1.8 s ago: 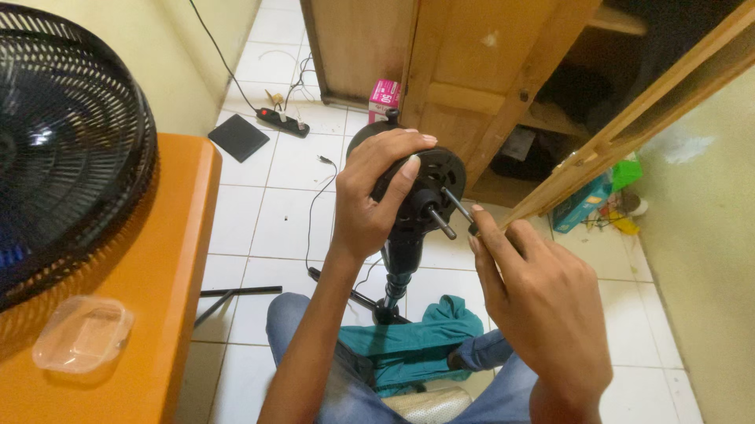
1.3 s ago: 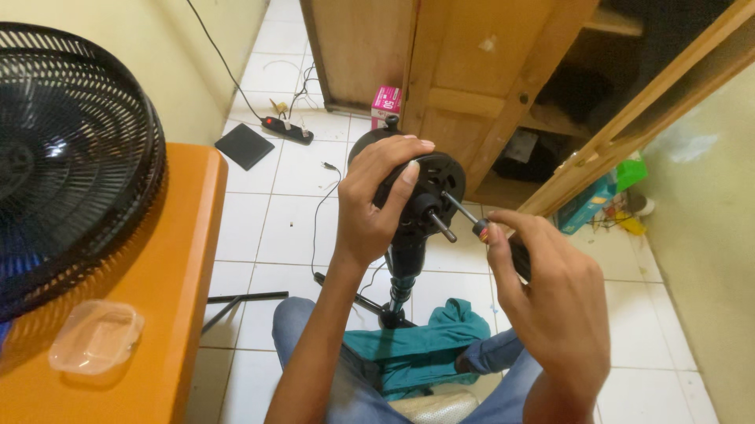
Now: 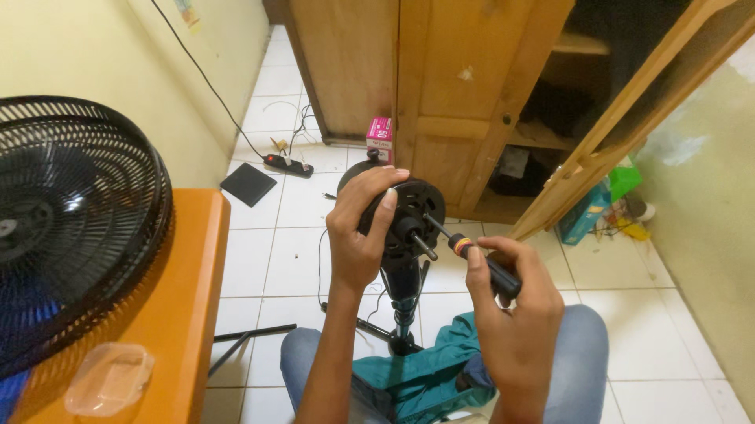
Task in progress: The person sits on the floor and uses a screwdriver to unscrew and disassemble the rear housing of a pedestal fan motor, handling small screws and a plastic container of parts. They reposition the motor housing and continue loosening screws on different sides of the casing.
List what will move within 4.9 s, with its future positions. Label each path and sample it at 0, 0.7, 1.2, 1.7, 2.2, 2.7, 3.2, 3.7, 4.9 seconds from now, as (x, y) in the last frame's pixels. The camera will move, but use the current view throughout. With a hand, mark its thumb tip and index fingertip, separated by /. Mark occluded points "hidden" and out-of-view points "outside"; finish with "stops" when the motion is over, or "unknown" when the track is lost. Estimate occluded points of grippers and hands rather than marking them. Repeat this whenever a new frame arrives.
right hand: (473, 254)/(487, 248) (490, 246)/(509, 257) (481, 254)/(501, 250) (469, 264)/(488, 253) (471, 267)/(489, 252) (471, 259)/(487, 263) (475, 260)/(495, 268) (462, 271)/(483, 261) (474, 265)/(491, 267)

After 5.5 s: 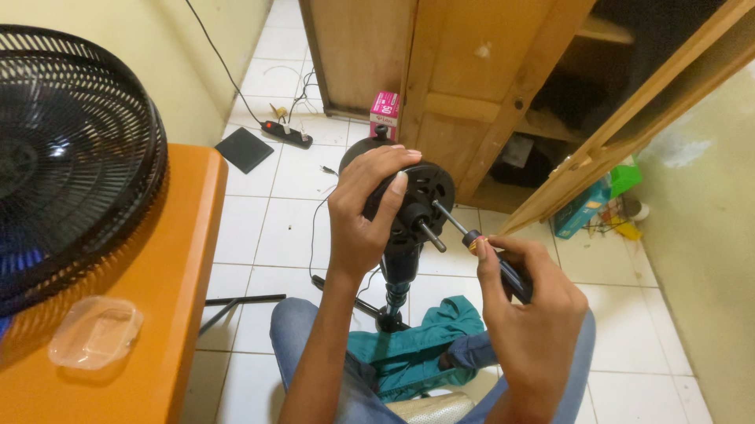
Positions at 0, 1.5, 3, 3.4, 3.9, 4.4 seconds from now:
left hand: (399, 177)/(410, 159) (423, 196)/(427, 176) (429, 207)/(428, 204) stops
right hand: (479, 245)/(494, 243) (469, 256)/(486, 237) (480, 253)/(495, 236) (474, 256)/(501, 228) (466, 264)/(486, 244) (472, 261)/(491, 243)

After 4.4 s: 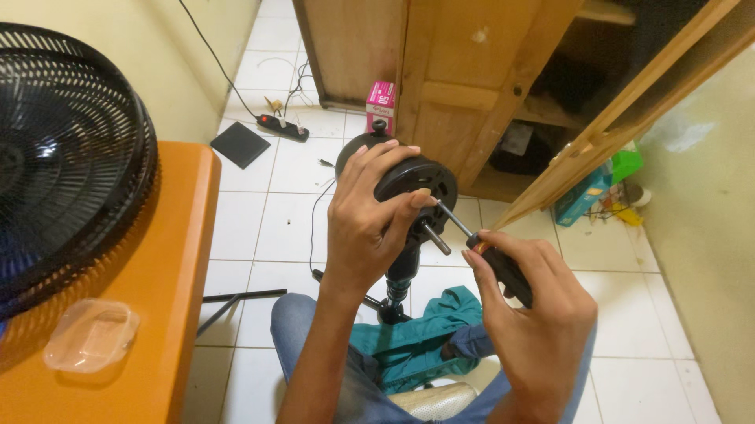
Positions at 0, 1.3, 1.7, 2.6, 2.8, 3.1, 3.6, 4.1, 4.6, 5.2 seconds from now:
black-handled screwdriver: (480, 247) (485, 249) (485, 252) (505, 237) (498, 232) (473, 233) (465, 233) (463, 233) (473, 230) (497, 239)
small metal screw: (438, 201) (437, 203) (440, 205) (440, 205) hidden hidden hidden hidden (444, 209) (452, 221)
left hand: (429, 196)/(426, 197) (426, 193)/(429, 197) (428, 196)/(429, 199) (432, 206)/(428, 200) (437, 225)/(430, 199) (438, 236)/(423, 169) (438, 235)/(418, 164) (443, 236)/(420, 165) (438, 219)/(420, 164) (412, 195)/(419, 167)
right hand: (471, 255)/(490, 236) (472, 260)/(493, 235) (472, 259)/(494, 236) (502, 239)/(510, 228) (458, 237)/(480, 216) (438, 223)/(459, 208) (437, 215)/(456, 205) (437, 219)/(455, 204) (445, 216)/(458, 205) (457, 227)/(465, 218)

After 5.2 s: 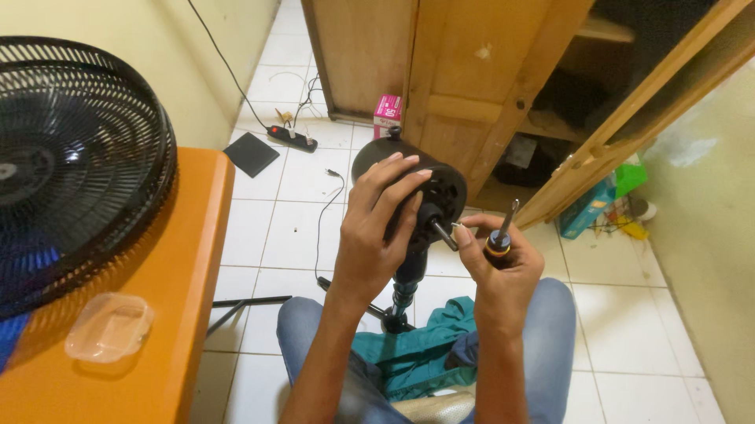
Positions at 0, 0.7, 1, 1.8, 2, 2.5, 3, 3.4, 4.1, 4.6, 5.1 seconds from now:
black-handled screwdriver: (498, 243) (491, 248) (475, 247) (325, 261) (290, 268) (212, 293) (188, 299) (187, 297) (226, 270) (305, 244) (387, 237)
black pedestal fan motor housing: (413, 188) (419, 169) stops
small metal screw: (455, 225) (445, 227) (428, 227) (274, 263) (240, 275) (160, 313) (151, 326) hidden hidden hidden hidden
left hand: (417, 198)/(423, 171) (403, 203)/(413, 182) (383, 214)/(392, 191) (258, 272)/(254, 268) (222, 286)/(223, 282) (142, 323)/(144, 324) (137, 337)/(139, 332) (138, 333)/(138, 330) (159, 306)/(159, 301) (241, 260)/(239, 253) (332, 227)/(329, 220)
right hand: (460, 231)/(468, 223) (448, 234)/(458, 224) (431, 234)/(441, 223) (287, 270)/(289, 256) (254, 281)/(254, 268) (183, 312)/(182, 304) (166, 314)/(167, 303) (166, 309)/(166, 300) (202, 283)/(210, 271) (278, 250)/(283, 238) (360, 235)/(366, 224)

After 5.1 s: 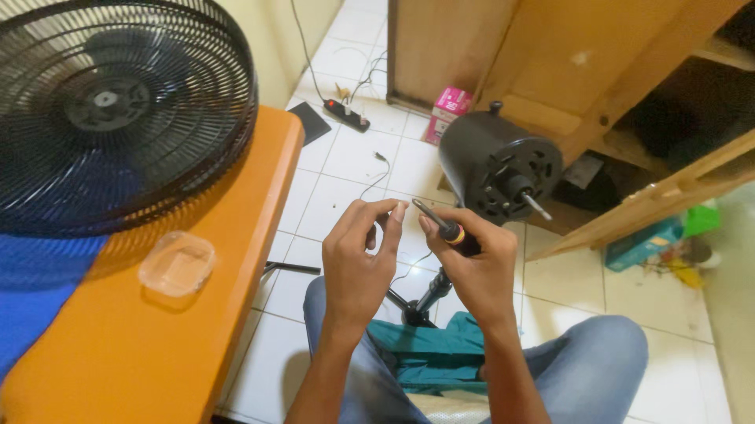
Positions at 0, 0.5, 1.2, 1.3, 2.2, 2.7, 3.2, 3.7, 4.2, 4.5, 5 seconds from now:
black-handled screwdriver: (452, 232) (516, 255) (543, 264) (542, 265) (531, 262) (518, 244) (530, 256) (530, 258) (534, 263) (536, 268) (537, 270)
black pedestal fan motor housing: (500, 165) (493, 168) (491, 167) (490, 168) (491, 174) (489, 173) (493, 172) (492, 174) (491, 177) (493, 178) (491, 183)
left hand: (402, 212)/(399, 204) (467, 174)/(471, 149) (502, 162)/(508, 135) (501, 162)/(508, 135) (503, 167)/(509, 143) (498, 162)/(507, 141) (501, 160)/(510, 139) (502, 163)/(510, 141) (503, 166)/(510, 146) (503, 171)/(511, 148) (503, 177)/(509, 151)
right hand: (425, 225)/(432, 215) (489, 245)/(498, 238) (524, 273)/(537, 246) (524, 272)/(535, 247) (518, 268)/(530, 241) (532, 266)/(520, 233) (518, 262)/(532, 240) (518, 265)/(536, 248) (521, 269)/(542, 254) (523, 272)/(546, 263) (523, 278)/(546, 259)

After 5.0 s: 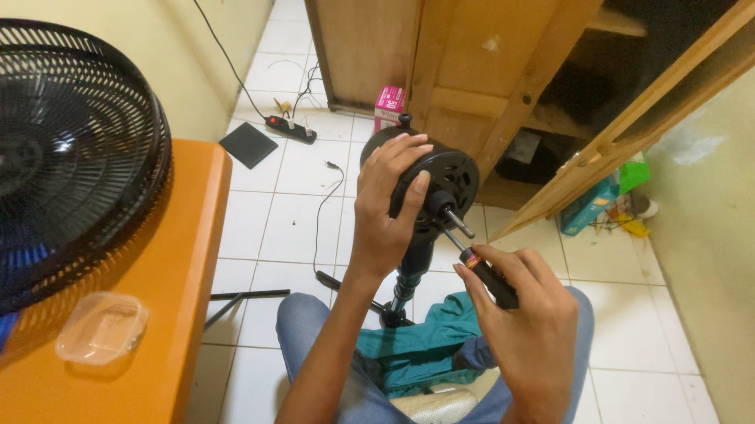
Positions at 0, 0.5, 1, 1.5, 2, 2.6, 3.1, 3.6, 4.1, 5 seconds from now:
left hand: (425, 176)/(426, 149) (423, 176)/(424, 149) (422, 177)/(423, 150) (423, 179)/(424, 149) (423, 179)/(424, 149) (426, 192)/(423, 150) (423, 221)/(422, 148) stops

